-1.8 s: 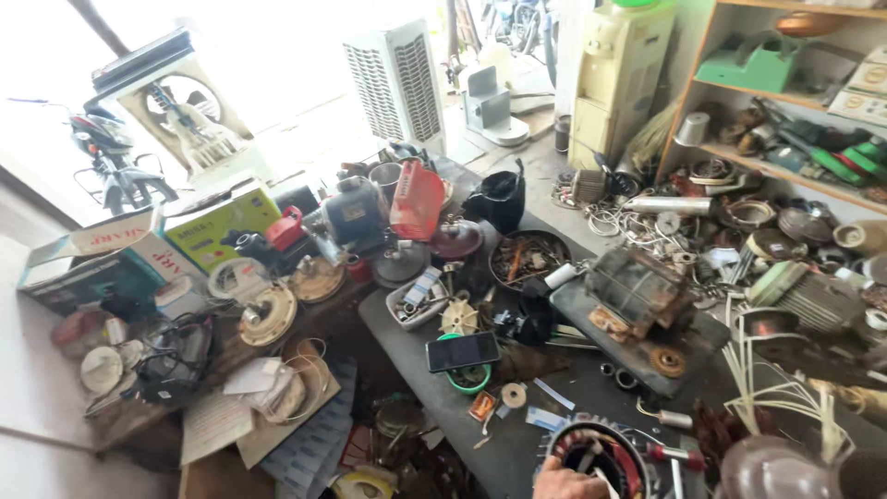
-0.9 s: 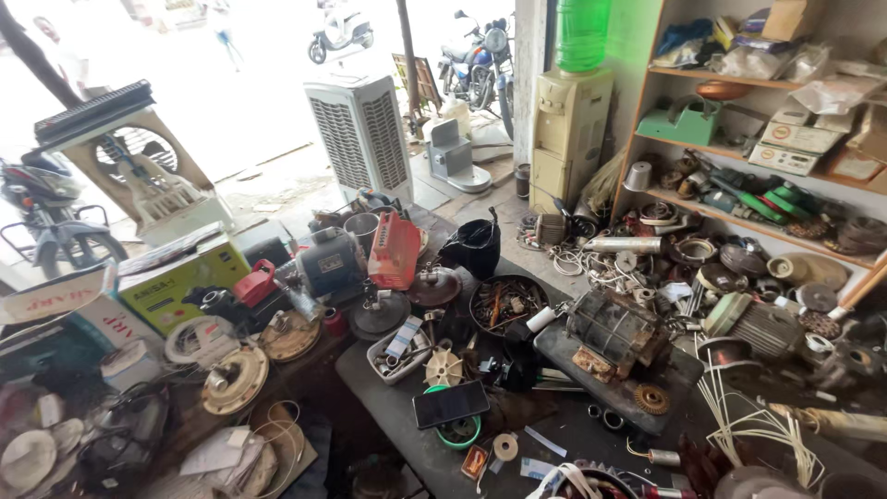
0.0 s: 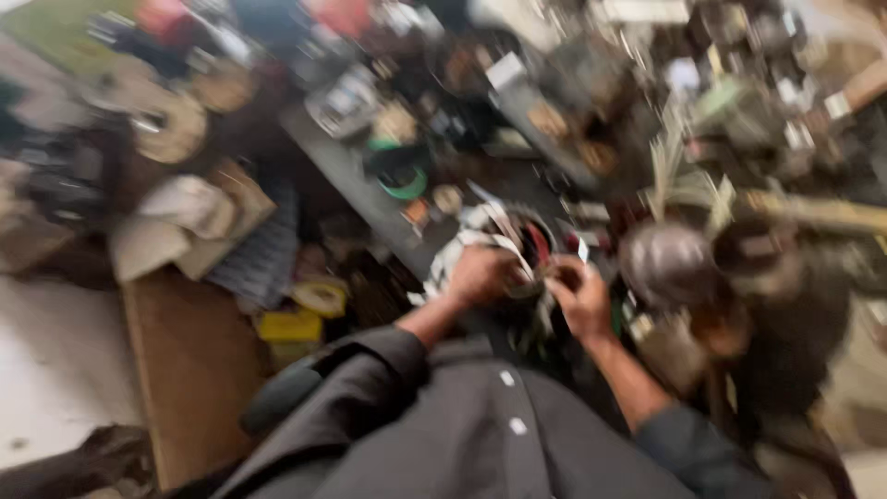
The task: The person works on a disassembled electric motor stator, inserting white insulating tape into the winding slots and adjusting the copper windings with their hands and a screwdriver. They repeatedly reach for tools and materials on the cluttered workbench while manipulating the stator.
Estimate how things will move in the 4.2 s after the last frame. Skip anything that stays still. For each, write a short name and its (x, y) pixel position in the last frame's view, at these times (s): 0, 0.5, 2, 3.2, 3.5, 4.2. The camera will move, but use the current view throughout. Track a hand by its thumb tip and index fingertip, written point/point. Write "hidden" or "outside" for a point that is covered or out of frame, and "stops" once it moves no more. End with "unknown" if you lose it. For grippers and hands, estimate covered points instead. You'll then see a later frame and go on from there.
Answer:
white insulating tape: (478, 238) (506, 254) (549, 294) (512, 266) (507, 268) (508, 251)
electric motor stator: (510, 249) (525, 252) (517, 251) (500, 237) (498, 233) (499, 226)
left hand: (507, 284)/(513, 273) (514, 277)/(517, 275) (522, 272)/(515, 269) (509, 304)/(508, 277) (507, 311)/(507, 285) (505, 315)/(505, 282)
right hand: (552, 284)/(553, 269) (519, 268)/(519, 257) (562, 316)/(568, 294) (514, 278)/(521, 269) (515, 280)/(515, 272) (510, 268)/(518, 262)

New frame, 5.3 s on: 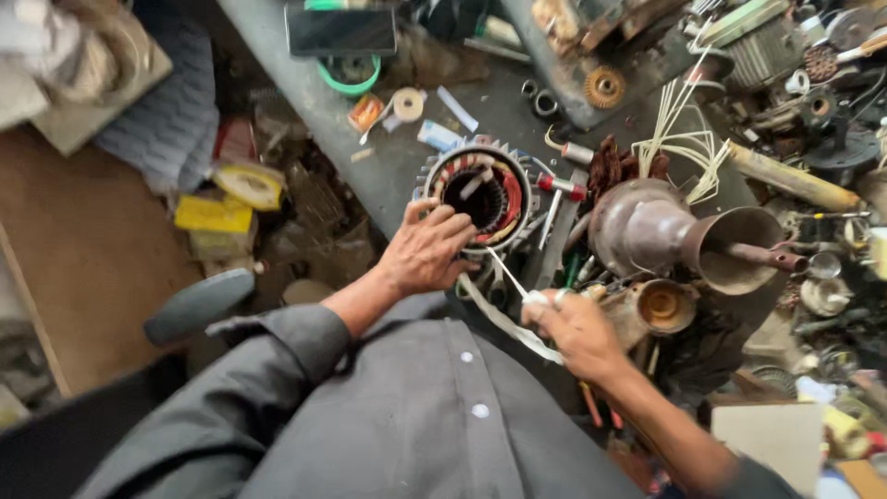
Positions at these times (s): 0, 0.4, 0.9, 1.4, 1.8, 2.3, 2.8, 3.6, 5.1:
white insulating tape: (527, 316) (510, 278) (488, 304) (435, 305) (429, 323) (467, 308) (471, 310) (464, 313) (461, 301)
small red-headed mallet: (557, 194) (557, 194) (557, 194) (557, 194) (557, 194) (557, 205) (499, 231) (499, 217) (481, 230)
electric motor stator: (478, 198) (468, 201) (472, 202) (473, 220) stops
left hand: (468, 272)/(471, 239) (455, 224)/(409, 172) (438, 206)/(433, 146) (433, 250)/(432, 273) (434, 259)/(433, 269) (441, 266)/(419, 274) (451, 262)/(441, 257) (460, 264)/(437, 266) (451, 260)/(429, 266)
right hand: (531, 306)/(528, 316) (532, 296)/(519, 297) (483, 300)/(477, 310) (419, 318)/(419, 317) (428, 345)/(426, 340) (535, 263)/(554, 246) (508, 303)/(503, 260) (486, 294)/(488, 253) (507, 303)/(507, 260)

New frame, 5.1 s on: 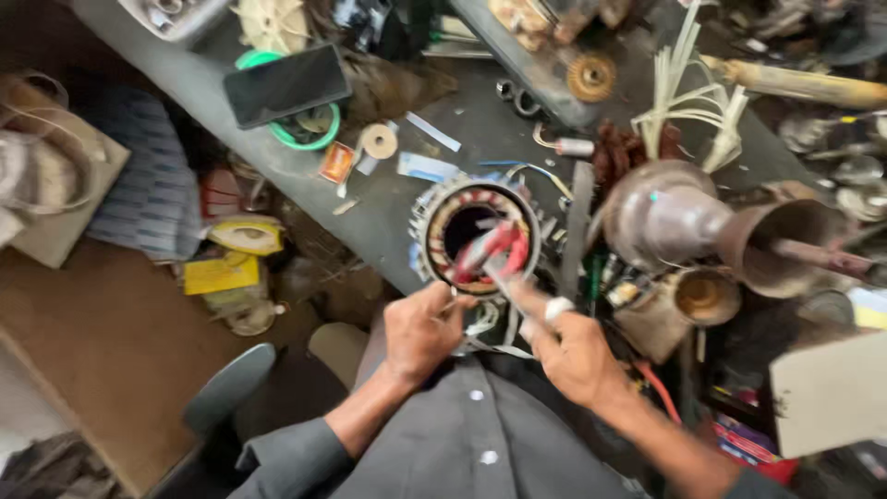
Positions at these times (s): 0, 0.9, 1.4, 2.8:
white insulating tape: (485, 326) (497, 313) (501, 310) (487, 333)
small red-headed mallet: (488, 258) (494, 219) (488, 214) (479, 243)
right hand: (533, 314)/(522, 269) (536, 295)/(522, 253) (542, 279)/(524, 238) (513, 304)/(508, 258)

